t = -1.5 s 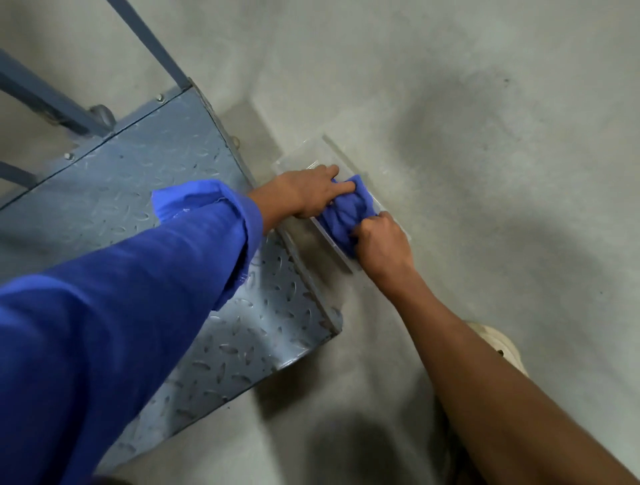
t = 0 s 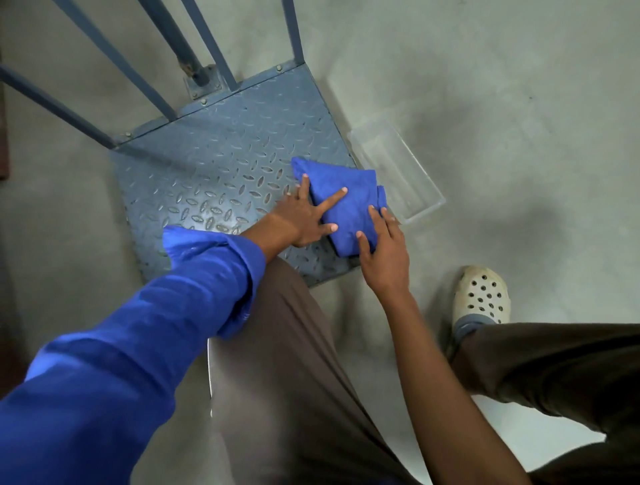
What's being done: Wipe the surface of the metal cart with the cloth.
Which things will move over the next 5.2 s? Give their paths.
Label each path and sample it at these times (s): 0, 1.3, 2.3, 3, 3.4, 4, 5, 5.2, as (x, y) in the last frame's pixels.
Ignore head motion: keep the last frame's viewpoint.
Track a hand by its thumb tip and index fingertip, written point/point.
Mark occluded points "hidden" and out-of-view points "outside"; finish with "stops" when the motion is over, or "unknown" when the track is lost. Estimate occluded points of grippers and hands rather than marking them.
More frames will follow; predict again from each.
blue cloth: (345, 203) (348, 199) (292, 103) (308, 118) (307, 125) (305, 124) (297, 152) (307, 108)
left hand: (335, 222)/(338, 185) (287, 172)/(267, 148) (266, 138)/(248, 117) (265, 141)/(248, 121) (268, 163)/(248, 140) (269, 160)/(247, 138) (269, 176)/(249, 155) (262, 167)/(242, 146)
right hand: (361, 231)/(374, 207) (332, 191)/(339, 167) (283, 98)/(279, 79) (287, 114)/(287, 90) (289, 121)/(289, 96) (286, 121)/(286, 98) (280, 155)/(274, 129) (296, 107)/(298, 82)

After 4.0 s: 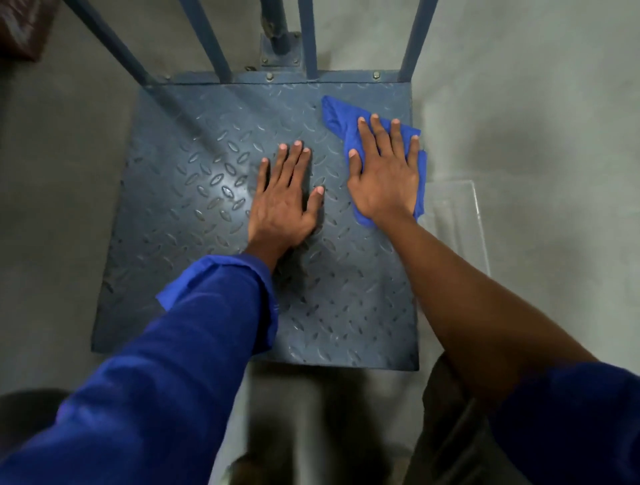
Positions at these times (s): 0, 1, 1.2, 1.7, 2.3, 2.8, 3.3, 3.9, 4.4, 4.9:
blue cloth: (378, 158) (353, 190) (389, 137) (350, 135) (346, 155) (377, 164) (381, 175) (378, 229) (372, 253) (380, 299)
left hand: (316, 184)/(301, 145) (306, 205)/(294, 168) (304, 190)/(291, 154) (306, 187)/(292, 152) (306, 187)/(291, 152) (300, 218)/(282, 180) (300, 217)/(284, 180) (298, 225)/(285, 187) (299, 283)/(285, 245) (294, 285)/(286, 245)
right hand: (357, 147)/(369, 117) (331, 185)/(338, 150) (377, 132)/(393, 102) (329, 128)/(331, 97) (325, 154)/(325, 122) (356, 156)/(368, 124) (363, 169)/(379, 137) (357, 222)/(376, 188) (351, 244)/(368, 208) (356, 288)/(382, 255)

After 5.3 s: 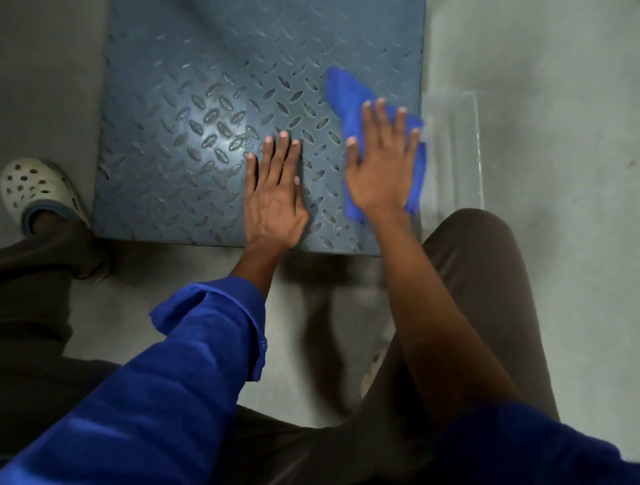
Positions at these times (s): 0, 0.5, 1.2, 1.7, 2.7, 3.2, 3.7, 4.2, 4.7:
blue cloth: (378, 143) (367, 153) (380, 92) (399, 22) (386, 85) (378, 111) (396, 149) (375, 161) (314, 181)
left hand: (293, 173)/(290, 133) (302, 149)/(294, 112) (309, 114)/(299, 73) (308, 110)/(295, 67) (304, 104)/(284, 66) (284, 138)/(268, 101) (284, 149)/(265, 110) (264, 148)/(256, 108) (246, 142)/(239, 101)
right hand: (354, 133)/(374, 98) (345, 148)/(354, 111) (358, 81)/(377, 46) (383, 8)/outside (368, 79)/(380, 42) (359, 102)/(372, 66) (380, 141)/(401, 109) (352, 151)/(376, 117) (291, 171)/(315, 137)

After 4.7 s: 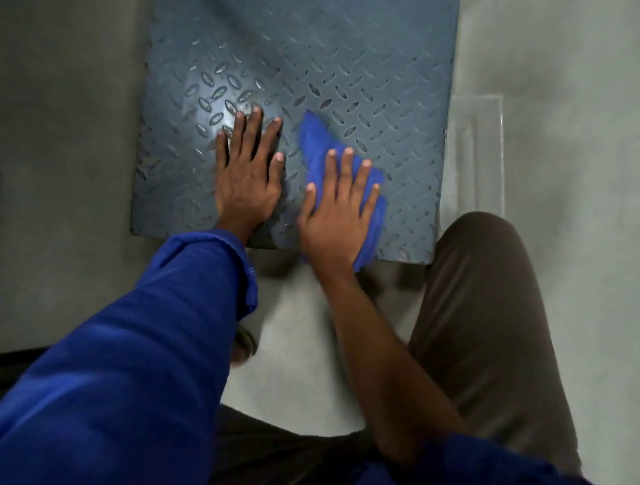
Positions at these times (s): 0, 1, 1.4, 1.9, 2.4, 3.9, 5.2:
blue cloth: (340, 190) (353, 132) (353, 87) (336, 66) (313, 35) (394, 85) (332, 189)
left hand: (275, 150)/(269, 110) (271, 132)/(257, 95) (272, 114)/(256, 78) (275, 97)/(257, 61) (276, 86)/(257, 50) (265, 136)/(252, 98) (221, 166)/(214, 126)
right hand: (318, 180)/(343, 148) (331, 127)/(344, 89) (333, 79)/(344, 42) (310, 60)/(320, 20) (291, 30)/outside (373, 73)/(394, 39) (313, 181)/(337, 149)

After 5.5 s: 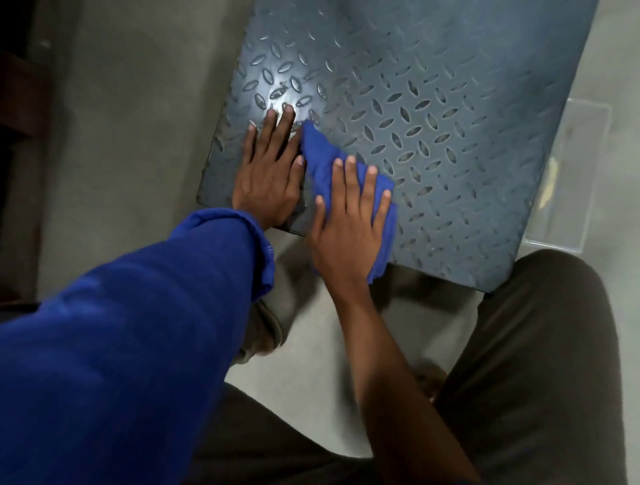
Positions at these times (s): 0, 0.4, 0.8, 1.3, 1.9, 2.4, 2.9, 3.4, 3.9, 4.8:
blue cloth: (346, 200) (346, 172) (375, 156) (386, 134) (407, 61) (410, 8) outside outside outside outside
left hand: (297, 152)/(297, 110) (299, 150)/(297, 111) (310, 134)/(311, 92) (320, 105)/(317, 68) (331, 75)/(332, 35) (334, 66)/(331, 27) (334, 66)/(331, 26) (333, 65)/(331, 23) (332, 67)/(327, 34) (333, 67)/(329, 28)
right hand: (326, 196)/(350, 162) (322, 165)/(344, 128) (347, 149)/(363, 110) (359, 129)/(366, 89) (375, 48)/(400, 13) outside outside outside outside outside

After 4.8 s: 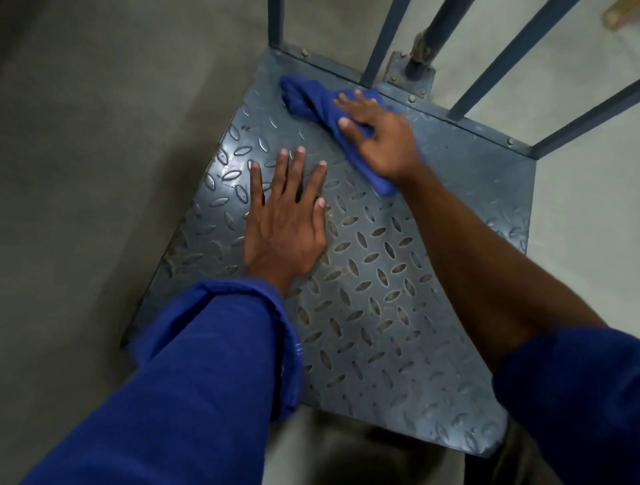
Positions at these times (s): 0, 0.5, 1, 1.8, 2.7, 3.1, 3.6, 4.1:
blue cloth: (352, 126) (294, 137) (409, 214) (387, 196) (385, 189) (347, 224) (313, 180) (292, 151)
left hand: (318, 194)/(315, 155) (322, 195)/(314, 168) (302, 238)/(294, 181) (295, 247)/(281, 192) (286, 258)/(274, 203) (263, 280)/(250, 227) (250, 295)/(238, 243) (251, 293)/(238, 241)
right hand: (338, 121)/(334, 103) (280, 132)/(273, 113) (391, 203)/(399, 170) (369, 188)/(381, 155) (371, 183)/(381, 149) (331, 222)/(326, 183) (291, 177)/(286, 140) (265, 142)/(266, 107)

